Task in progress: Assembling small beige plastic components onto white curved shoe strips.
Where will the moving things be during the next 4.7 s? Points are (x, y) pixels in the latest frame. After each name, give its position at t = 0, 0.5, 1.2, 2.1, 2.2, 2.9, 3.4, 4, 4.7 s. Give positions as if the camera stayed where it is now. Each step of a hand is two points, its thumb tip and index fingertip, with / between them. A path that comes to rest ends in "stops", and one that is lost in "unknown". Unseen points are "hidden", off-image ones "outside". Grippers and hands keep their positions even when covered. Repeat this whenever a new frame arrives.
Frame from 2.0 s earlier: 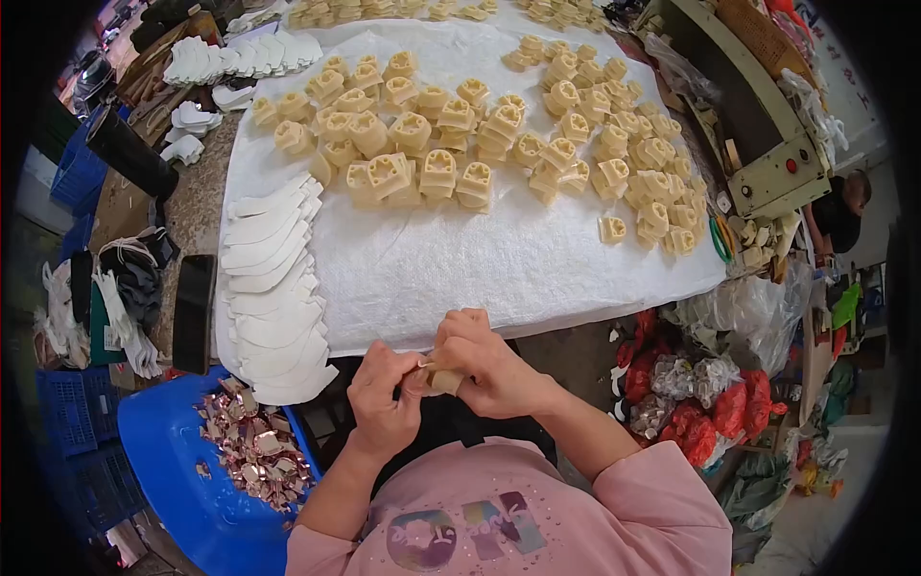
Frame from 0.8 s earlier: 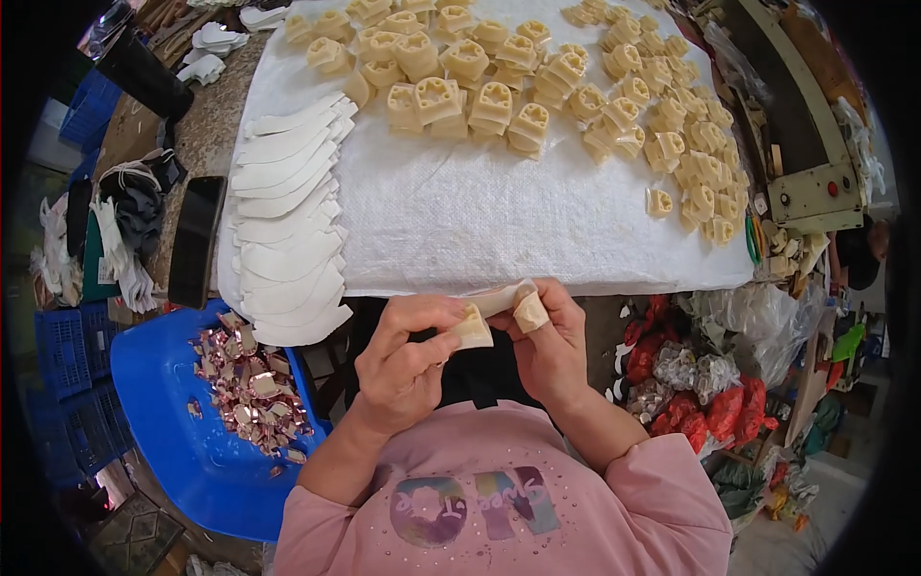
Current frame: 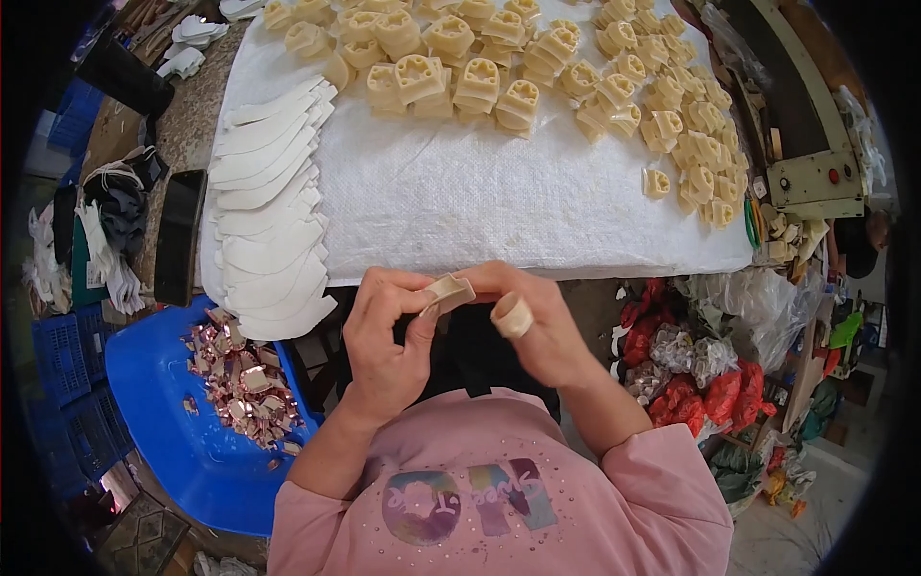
beige plastic heel with metallic pink wrap: (449, 294) (466, 315) (465, 302) (457, 303) (447, 293) (455, 313) (442, 291) (441, 286) (449, 302)
left hand: (436, 302)/(423, 303) (464, 322)/(450, 319) (450, 287)/(443, 281) (446, 296)/(458, 236) (439, 295)/(444, 233) (434, 300)/(434, 245) (427, 292)/(431, 235) (472, 327)/(415, 230) (468, 310)/(450, 264)
right hand: (485, 297)/(462, 285) (449, 304)/(435, 273) (470, 281)/(469, 273) (456, 321)/(453, 257) (449, 317)/(448, 260) (452, 302)/(425, 290) (458, 297)/(430, 262) (449, 290)/(456, 270) (460, 266)/(459, 273)

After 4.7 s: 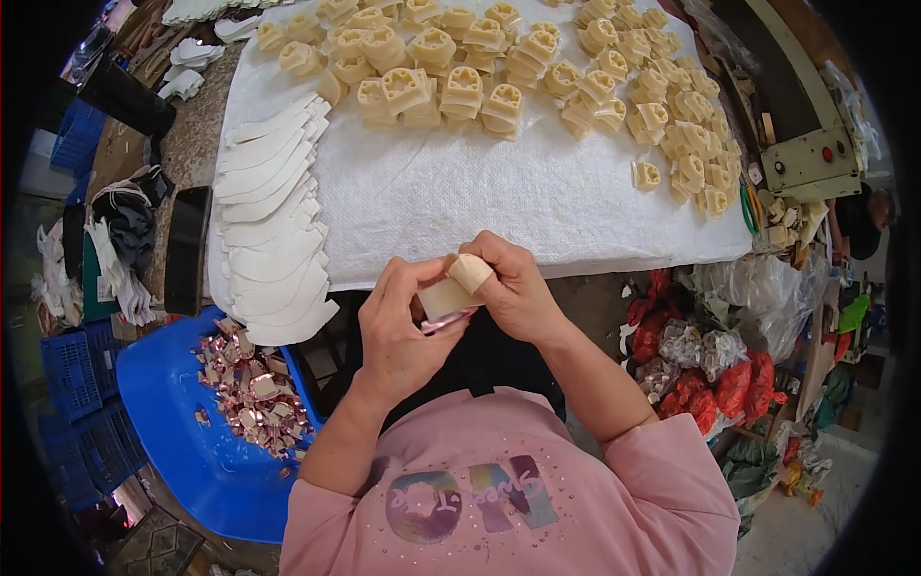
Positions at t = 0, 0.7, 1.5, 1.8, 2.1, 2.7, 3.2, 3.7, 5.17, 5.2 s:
beige plastic heel with metallic pink wrap: (446, 301) (451, 294) (445, 279) (352, 283) (221, 380) hidden hidden hidden hidden hidden
row of overlapping white curved strips: (273, 219) (273, 219) (273, 219) (273, 219) (273, 219) (272, 227) (264, 242) (279, 236) (282, 216) (286, 215)
left hand: (465, 309)/(444, 264) (479, 286)/(439, 271) (449, 296)/(441, 287) (350, 303)/(344, 288) (232, 381)/(220, 376) (282, 318)/(273, 297) (287, 320)/(276, 300) (278, 317)/(266, 295) (286, 316)/(274, 288) (289, 316)/(276, 288)
right hand: (454, 265)/(455, 273) (481, 261)/(451, 261) (444, 287)/(460, 268) (445, 302)/(435, 258) (773, 363)/(771, 379) (405, 298)/(368, 265) (307, 217)/(262, 199) (338, 170)/(325, 127) (514, 94)/(506, 67) (520, 110)/(512, 83)

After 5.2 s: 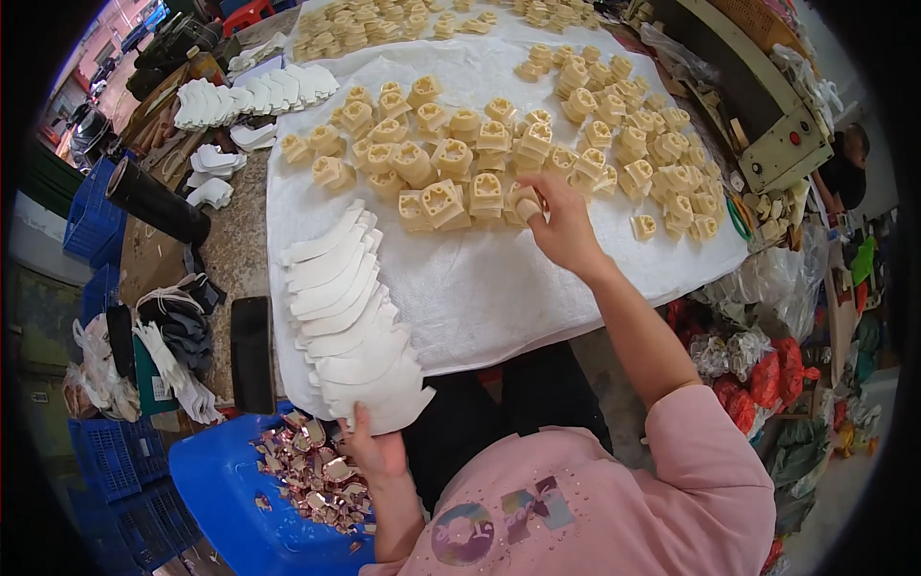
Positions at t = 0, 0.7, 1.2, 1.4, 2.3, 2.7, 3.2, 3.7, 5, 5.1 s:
row of overlapping white curved strips: (348, 320) (356, 318) (360, 316) (353, 310) (352, 315) (361, 317) (359, 316) (353, 318) (421, 264) (421, 264)
bunch of stacked beige plastic heels: (472, 194) (469, 196) (464, 185) (456, 185) (470, 201) (504, 207) (517, 200) (511, 208) (554, 221) (558, 222)
left hand: (360, 405)/(342, 382) (322, 377)/(303, 358) (344, 365)/(314, 340) (342, 367)/(312, 346) (336, 375)/(313, 355) (337, 381)/(314, 360) (337, 376)/(315, 357) (330, 383)/(309, 362) (417, 336)/(397, 291) (443, 337)/(429, 286)
right hand: (532, 202)/(521, 180) (505, 222)/(507, 165) (372, 217)/(334, 195) (392, 217)/(384, 210) (460, 265)/(450, 249) (516, 261)/(512, 239) (507, 283)/(474, 256) (410, 238)/(399, 221) (565, 197)/(572, 149) (583, 195)/(596, 152)

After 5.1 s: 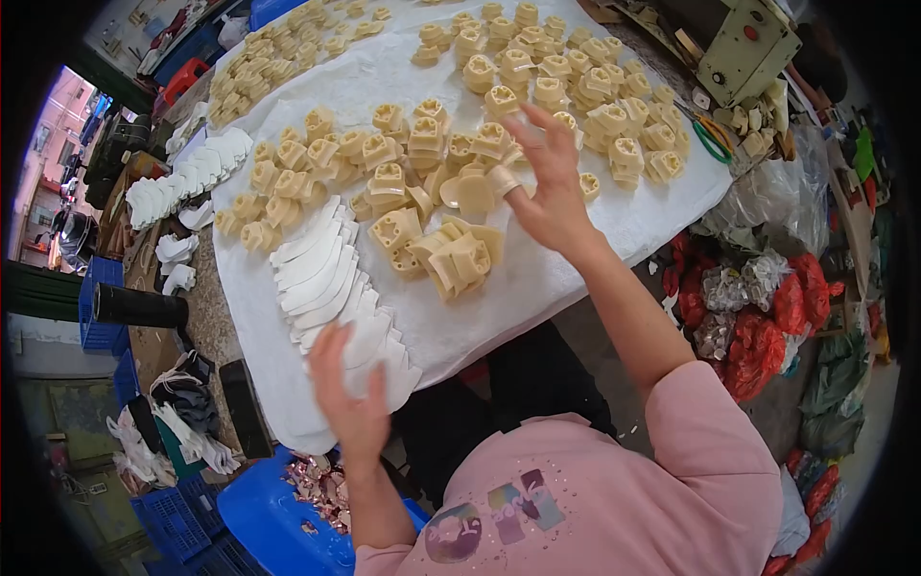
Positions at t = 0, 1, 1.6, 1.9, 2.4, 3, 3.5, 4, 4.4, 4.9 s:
bunch of stacked beige plastic heels: (443, 230) (435, 217) (428, 232) (427, 239) stops
white curved strip with metallic pink face: hidden hidden hidden hidden hidden hidden hidden (352, 330) (363, 368) (405, 398)
left hand: (377, 369)/(345, 329) (461, 267)/(433, 214) (451, 335)/(427, 278) (427, 398)/(408, 361) (400, 411)/(379, 384) (403, 411)/(375, 387) (407, 397)/(394, 365) (407, 394)/(397, 363) (405, 398)/(399, 366) (435, 406)/(426, 371)
right hand: (475, 185)/(469, 132) (465, 265)/(456, 210) (494, 230)/(489, 178) (505, 218)/(502, 172) (531, 219)/(537, 176) (538, 214)/(545, 180) (424, 345)/(401, 334) (388, 317)/(375, 315) (407, 354)/(391, 357) (448, 380)/(444, 367)

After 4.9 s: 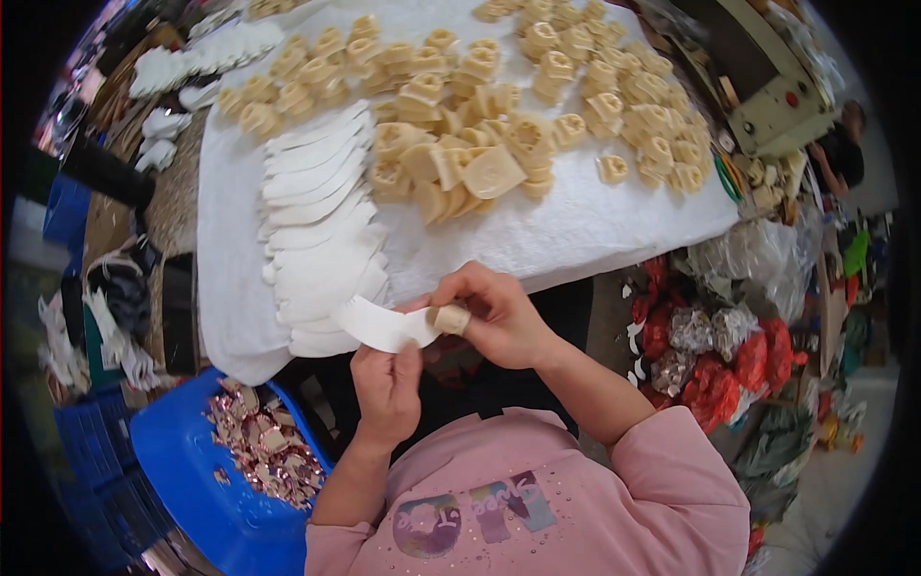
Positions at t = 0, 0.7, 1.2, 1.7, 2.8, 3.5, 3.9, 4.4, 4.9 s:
white curved strip with metallic pink face: (386, 327) (399, 290) (397, 307) (395, 322) (440, 315) (441, 343) (422, 334) (472, 320) (462, 319)
beige plastic heel block: hidden (518, 231) (459, 316) (441, 332) (444, 308) (454, 354) (413, 313) (466, 341) (457, 326)
left hand: (422, 342)/(418, 301) (387, 294)/(408, 258) (392, 309)/(422, 281) (399, 330)/(428, 297) (430, 334)/(429, 303) (445, 328)/(430, 335) (415, 328)/(403, 330) (457, 356)/(455, 352) (448, 343)/(441, 338)
right hand: (442, 317)/(441, 300) (532, 244)/(523, 215) (475, 310)/(481, 281) (455, 325)/(450, 313) (473, 326)/(460, 320) (460, 351)/(448, 345) (450, 369)/(444, 328) (509, 317)/(483, 308) (483, 328)/(461, 315)

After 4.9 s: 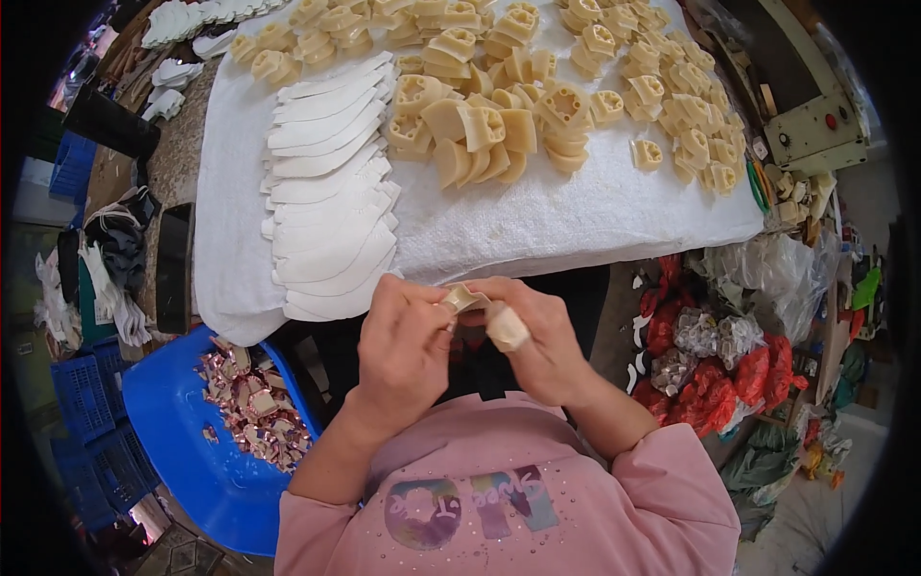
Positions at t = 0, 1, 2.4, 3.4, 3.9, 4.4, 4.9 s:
white curved strip with metallic pink face: (469, 294) (460, 295) (446, 297) (420, 299) (445, 296) (450, 329) (459, 322)
beige plastic heel block: (462, 301) (469, 306) (453, 322) (438, 299) (449, 299) (451, 312) (458, 311)
left hand: (451, 319)/(444, 313) (458, 299)/(450, 285) (432, 314)/(441, 251) (398, 297)/(417, 235) (475, 328)/(435, 253) (465, 319)/(456, 276) (481, 308)/(450, 289)
right hand: (491, 306)/(468, 289) (478, 292)/(470, 276) (460, 287)/(443, 279) (458, 297)/(424, 264) (462, 293)/(462, 275) (465, 285)/(470, 286) (471, 274)/(454, 277)

